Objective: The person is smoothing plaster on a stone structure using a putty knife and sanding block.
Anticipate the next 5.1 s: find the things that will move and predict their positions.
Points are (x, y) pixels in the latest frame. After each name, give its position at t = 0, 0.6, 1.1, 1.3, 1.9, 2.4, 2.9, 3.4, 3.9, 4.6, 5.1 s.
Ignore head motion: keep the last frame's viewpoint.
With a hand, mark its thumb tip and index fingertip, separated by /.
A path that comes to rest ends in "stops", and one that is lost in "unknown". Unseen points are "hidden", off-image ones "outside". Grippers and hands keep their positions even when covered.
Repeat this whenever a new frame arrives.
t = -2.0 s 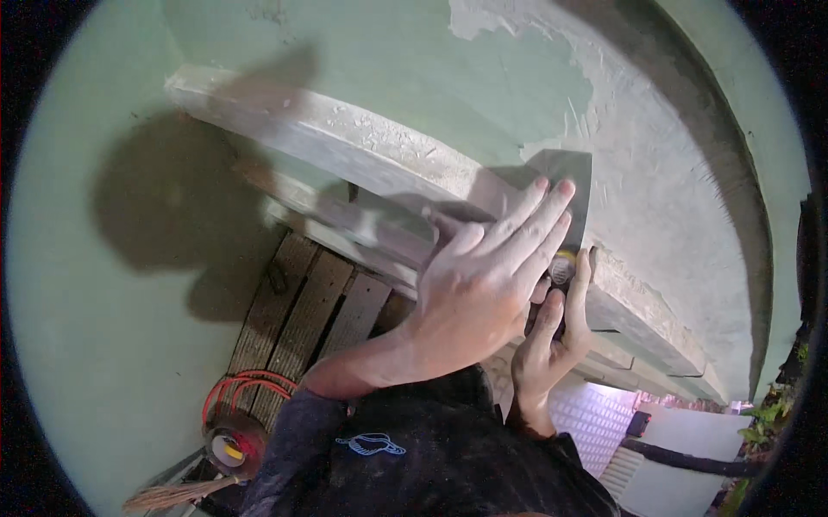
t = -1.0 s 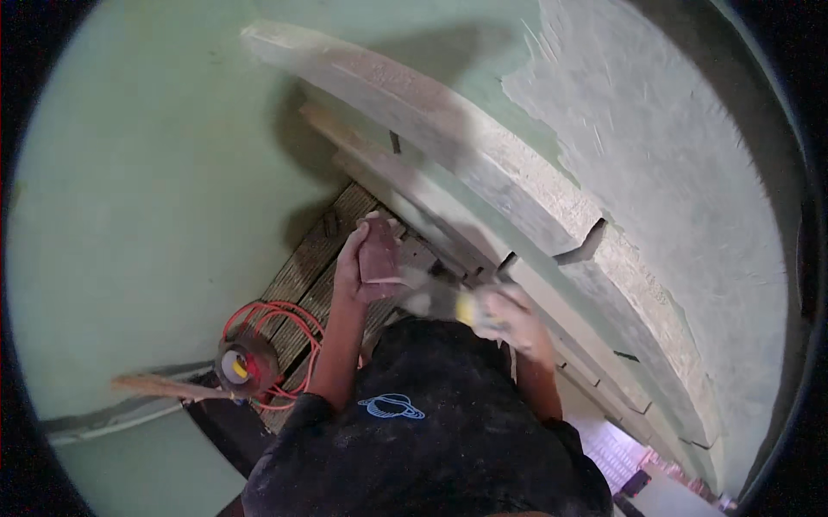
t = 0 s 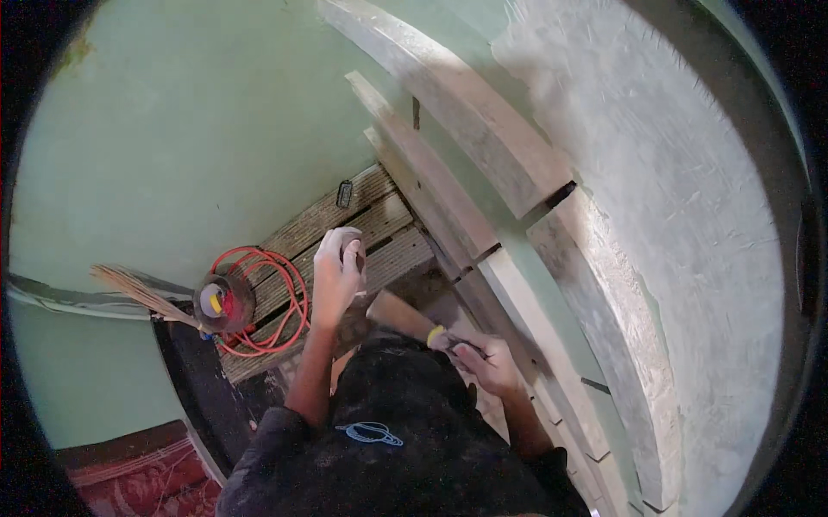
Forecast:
putty knife with yellow and black handle: (431, 333) (413, 295) (591, 282) (603, 259) (596, 239) (592, 231) (585, 239) (586, 210) (581, 225) stops
reddish-brown sanding block: (354, 255) (360, 270) (477, 291) (529, 290) (535, 296) (529, 283) (517, 280) (526, 262) (509, 270) (504, 262) (515, 269)
left hand: (356, 245)/(360, 238) (361, 241)/(368, 232) (491, 300)/(543, 221) (537, 305)/(587, 223) (541, 313)/(579, 214) (535, 299)/(579, 195) (520, 299)/(571, 201) (529, 278)/(565, 179) (517, 281)/(561, 193) (511, 283)/(560, 184) (515, 292)/(564, 189)
right hand: (450, 340)/(440, 331) (428, 310)/(434, 300) (574, 331)/(610, 294) (597, 310)/(627, 273) (583, 287)/(616, 245) (575, 278)/(613, 236) (575, 288)/(612, 242) (580, 267)/(611, 223) (572, 272)/(605, 226) (564, 272)/(601, 231) (567, 280)/(606, 243)

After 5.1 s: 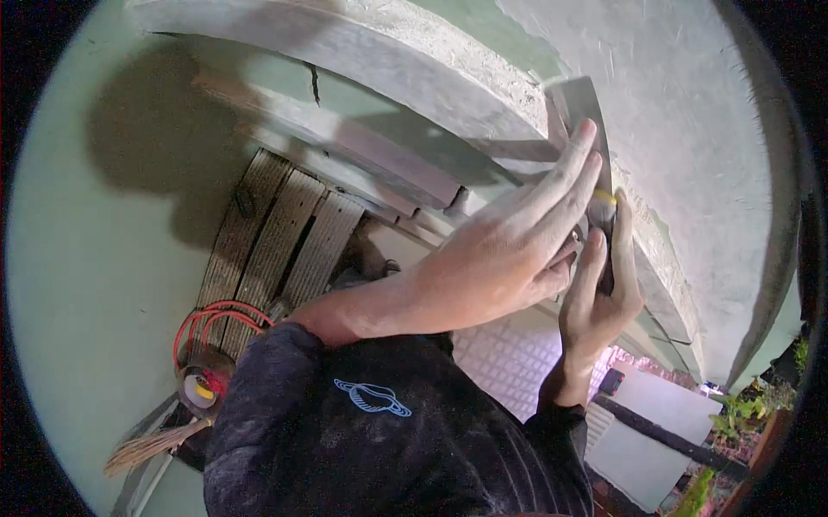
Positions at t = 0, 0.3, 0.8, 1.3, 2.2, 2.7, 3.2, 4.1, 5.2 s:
putty knife with yellow and black handle: (603, 190) (588, 161) (582, 211) (470, 186) (516, 43) (473, 37) (437, 22) (433, 8) (420, 0)
reddish-brown sanding block: (564, 253) (555, 240) (521, 243) (329, 244) (297, 60) (357, 36) hidden hidden hidden
left hand: (560, 267)/(597, 163) (550, 246)/(571, 145) (526, 245)/(552, 187) (320, 212)/(333, 186) (314, 62)/outside (375, 47)/outside (370, 35)/outside (372, 11)/outside outside
right hand: (597, 235)/(624, 194) (586, 217)/(610, 172) (565, 248)/(581, 218) (479, 219)/(475, 203) (498, 118)/(517, 77) (452, 91)/(506, 34) (419, 86)/(480, 40) (397, 76)/(453, 30) (393, 61)/(449, 12)

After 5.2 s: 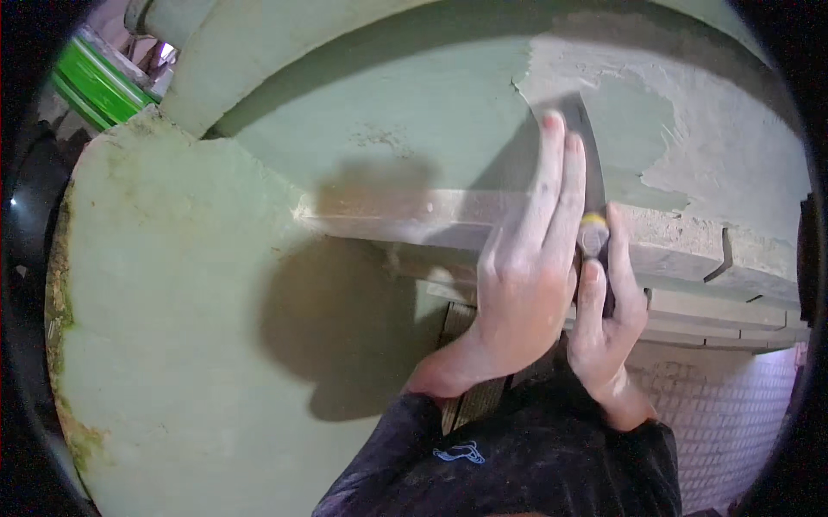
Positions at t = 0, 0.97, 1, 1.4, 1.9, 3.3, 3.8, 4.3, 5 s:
putty knife with yellow and black handle: (594, 211) (590, 211) (587, 210) (590, 181) (586, 149) (620, 188) (614, 188) (612, 183) (588, 146)
left hand: (555, 215)/(563, 130) (551, 198)/(555, 116) (551, 195)/(553, 112) (562, 215)/(567, 137) (545, 180)/(544, 86) (571, 203)/(575, 120) (576, 214)/(579, 123) (571, 195)/(576, 109) (563, 175)/(556, 89)
right hand: (595, 263)/(608, 203) (588, 253)/(593, 195) (590, 252)/(598, 193) (590, 231)/(595, 165) (587, 220)/(590, 150) (621, 247)/(630, 183) (612, 251)/(622, 184) (613, 241)/(620, 174) (595, 217)/(595, 146)

